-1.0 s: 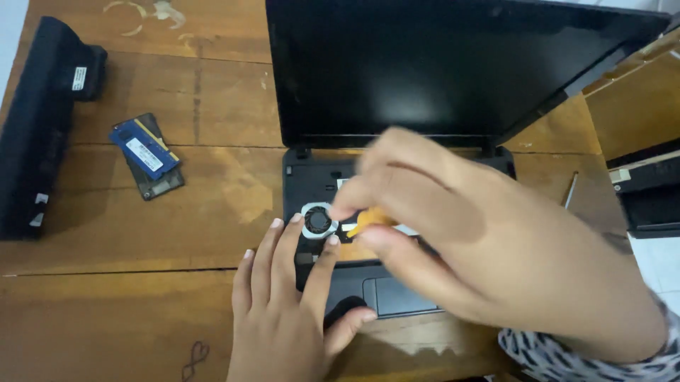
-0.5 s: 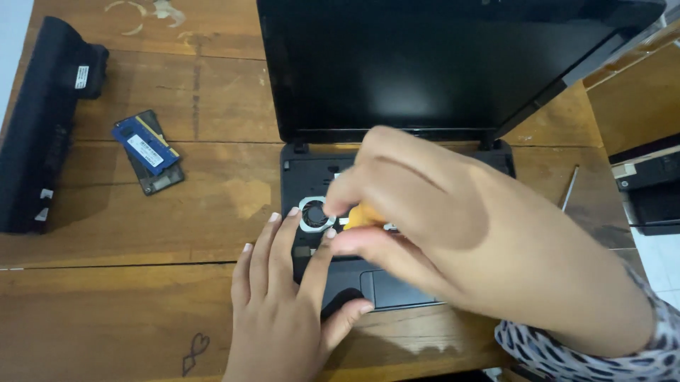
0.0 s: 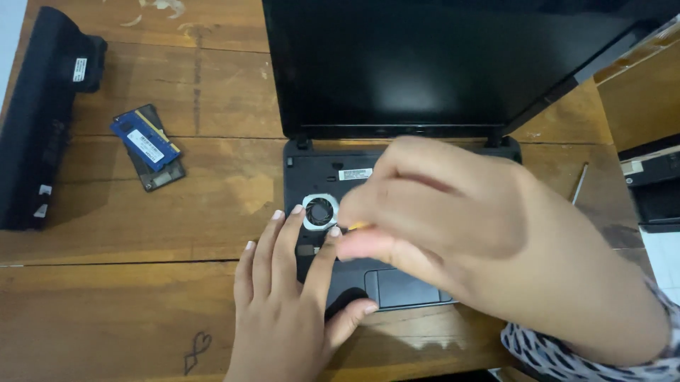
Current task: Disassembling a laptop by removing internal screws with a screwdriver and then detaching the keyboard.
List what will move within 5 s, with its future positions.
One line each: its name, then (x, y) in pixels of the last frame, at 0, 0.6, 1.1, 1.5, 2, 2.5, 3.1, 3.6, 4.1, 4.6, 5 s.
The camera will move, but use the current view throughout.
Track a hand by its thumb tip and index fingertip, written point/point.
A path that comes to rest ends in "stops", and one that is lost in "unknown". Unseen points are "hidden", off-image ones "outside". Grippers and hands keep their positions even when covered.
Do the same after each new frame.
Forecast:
orange screwdriver with red cap: (360, 225) (362, 234) (351, 253) (356, 248) (336, 242) (329, 272) (336, 261) (336, 289) (368, 278) (393, 334) (457, 266)
left hand: (379, 297)/(336, 237) (378, 299)/(333, 234) (378, 298)/(334, 235) (376, 298)/(331, 238) (374, 296)/(329, 235) (372, 298)/(328, 233) (373, 297)/(331, 235) (369, 298)/(329, 235) (370, 298)/(331, 233) (364, 295)/(333, 235) (361, 299)/(334, 243)
right hand: (349, 247)/(350, 230) (352, 252)/(360, 237) (345, 259)/(336, 252) (379, 248)/(336, 226) (354, 249)/(326, 222) (374, 254)/(324, 235) (379, 234)/(312, 217) (352, 268)/(293, 240) (353, 239)/(353, 226) (325, 264)/(358, 254) (348, 254)/(425, 228)

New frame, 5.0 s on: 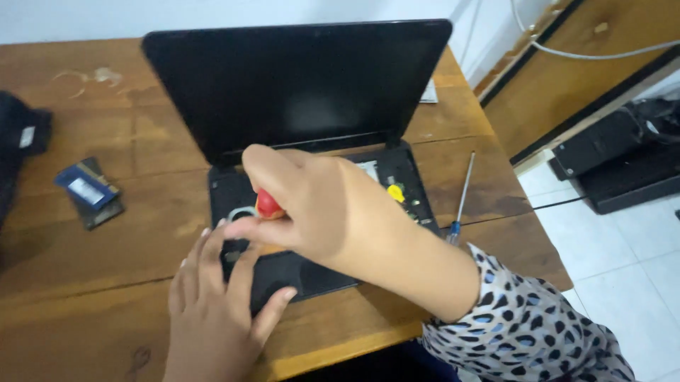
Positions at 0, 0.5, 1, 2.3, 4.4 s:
orange screwdriver with red cap: (268, 206) (513, 158) (420, 169) (438, 161) (438, 161)
black laptop keyboard: (429, 92) (429, 92) (429, 92) (497, 46) (346, 213)
left hand: (289, 290)/(257, 244) (320, 297)/(262, 231) (261, 237)/(265, 231) (320, 286)/(266, 232) unknown
right hand: (233, 231)/(283, 200) (546, 175)/(549, 148) (429, 181)/(433, 178) (575, 71)/(554, 103) (442, 264)/(450, 235)

